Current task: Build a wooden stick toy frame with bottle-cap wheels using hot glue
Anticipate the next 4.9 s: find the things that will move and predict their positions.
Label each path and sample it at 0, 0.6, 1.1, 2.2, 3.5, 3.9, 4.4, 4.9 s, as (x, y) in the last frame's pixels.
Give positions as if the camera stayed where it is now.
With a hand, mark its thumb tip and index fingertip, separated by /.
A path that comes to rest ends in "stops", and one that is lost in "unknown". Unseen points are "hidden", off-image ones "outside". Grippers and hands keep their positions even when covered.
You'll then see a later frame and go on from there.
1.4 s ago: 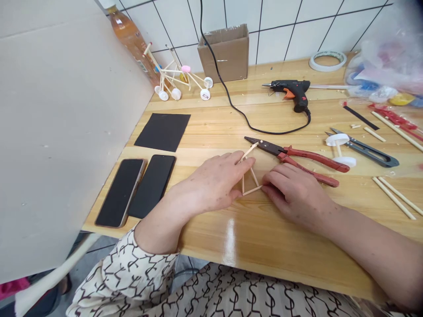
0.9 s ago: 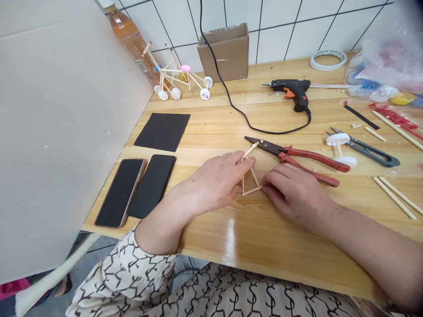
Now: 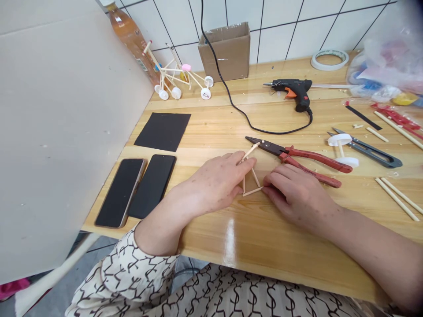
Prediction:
left hand: (239, 186)/(253, 168) (248, 193)/(254, 167) (247, 191)/(255, 168) (247, 193)/(257, 167) (246, 190)/(253, 168) (253, 185)/(254, 168) (246, 178)/(254, 168) (243, 184)/(254, 167)
right hand: (266, 186)/(266, 190) (266, 186)/(266, 191) (268, 186)/(265, 189) (295, 164)/(289, 165) (263, 187)/(264, 192) stops

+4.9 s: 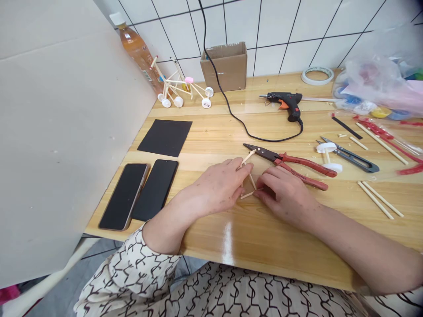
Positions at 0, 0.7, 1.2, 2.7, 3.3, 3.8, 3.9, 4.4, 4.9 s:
right hand: (259, 189)/(261, 193) (258, 189)/(262, 193) (257, 189)/(262, 193) (263, 188)/(264, 192) (258, 189)/(263, 192) (259, 189)/(263, 192) (258, 189)/(263, 191) (259, 189)/(263, 192) (288, 173)/(287, 172)

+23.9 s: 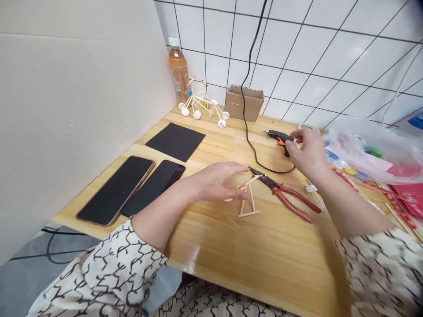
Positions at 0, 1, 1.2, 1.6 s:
left hand: (250, 198)/(251, 171) (252, 184)/(250, 188) (252, 186)/(249, 191) (251, 186)/(250, 192)
right hand: (287, 146)/(289, 140) (259, 234)/(246, 222) stops

